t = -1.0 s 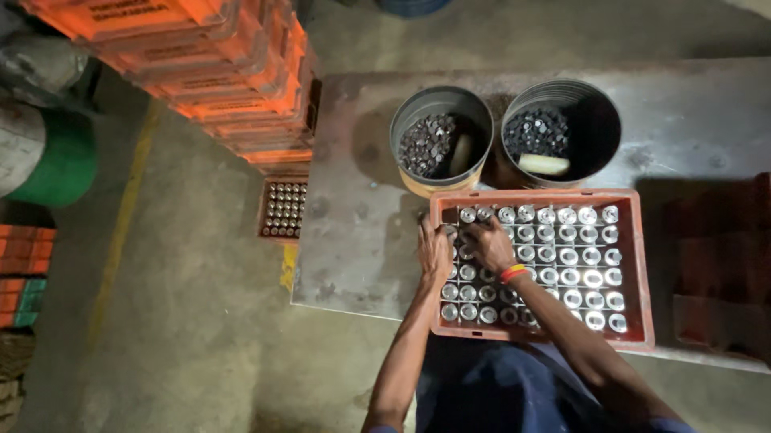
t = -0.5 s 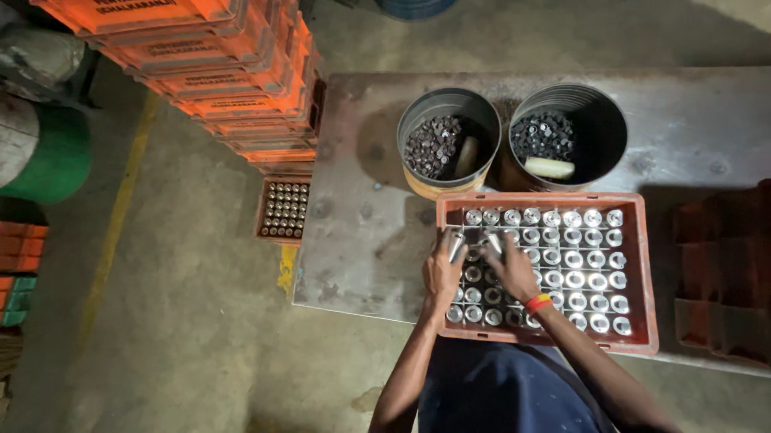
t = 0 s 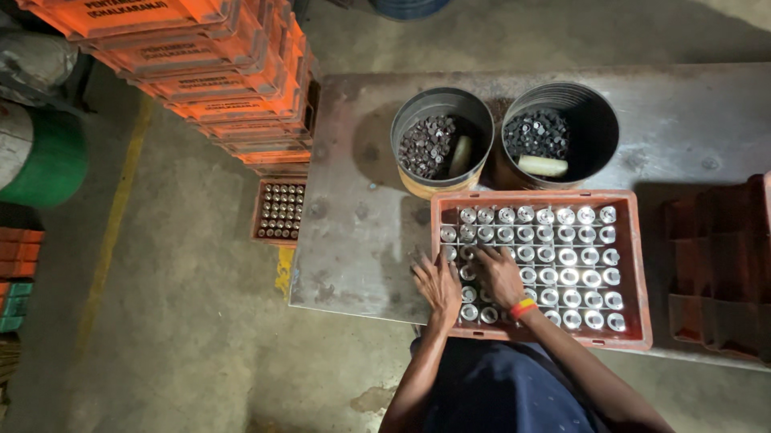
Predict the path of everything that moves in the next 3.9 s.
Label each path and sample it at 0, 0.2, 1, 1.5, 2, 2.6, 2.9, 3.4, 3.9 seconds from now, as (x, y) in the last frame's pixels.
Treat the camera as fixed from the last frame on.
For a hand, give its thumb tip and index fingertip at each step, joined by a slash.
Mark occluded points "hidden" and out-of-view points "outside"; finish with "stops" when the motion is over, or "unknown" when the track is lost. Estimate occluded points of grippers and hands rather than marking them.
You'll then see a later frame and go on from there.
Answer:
shiny metal cylinder: hidden hidden hidden (450, 271) (453, 287) (450, 273) stops
shiny metal cylinder: (467, 273) (467, 273) (467, 273) (468, 273) (479, 285) (470, 275) stops
shiny metal cylinder: (469, 293) (469, 293) (469, 293) (469, 293) (469, 294) (470, 294) (500, 293) (471, 293) (471, 293)
left hand: (452, 265)/(441, 247) (452, 252)/(444, 240) (449, 278)/(450, 253) (455, 270)/(446, 258) (460, 293)/(448, 272) (456, 298)/(445, 281) (443, 297)/(442, 292) (452, 319)/(455, 295) (447, 319)/(454, 306)
right hand: (473, 267)/(466, 250) (464, 255)/(462, 240) (482, 275)/(475, 251) (469, 284)/(468, 267) (479, 304)/(482, 271) (471, 314)/(467, 300) (511, 276)/(506, 267) (492, 316)/(482, 293) (475, 323)/(473, 306)

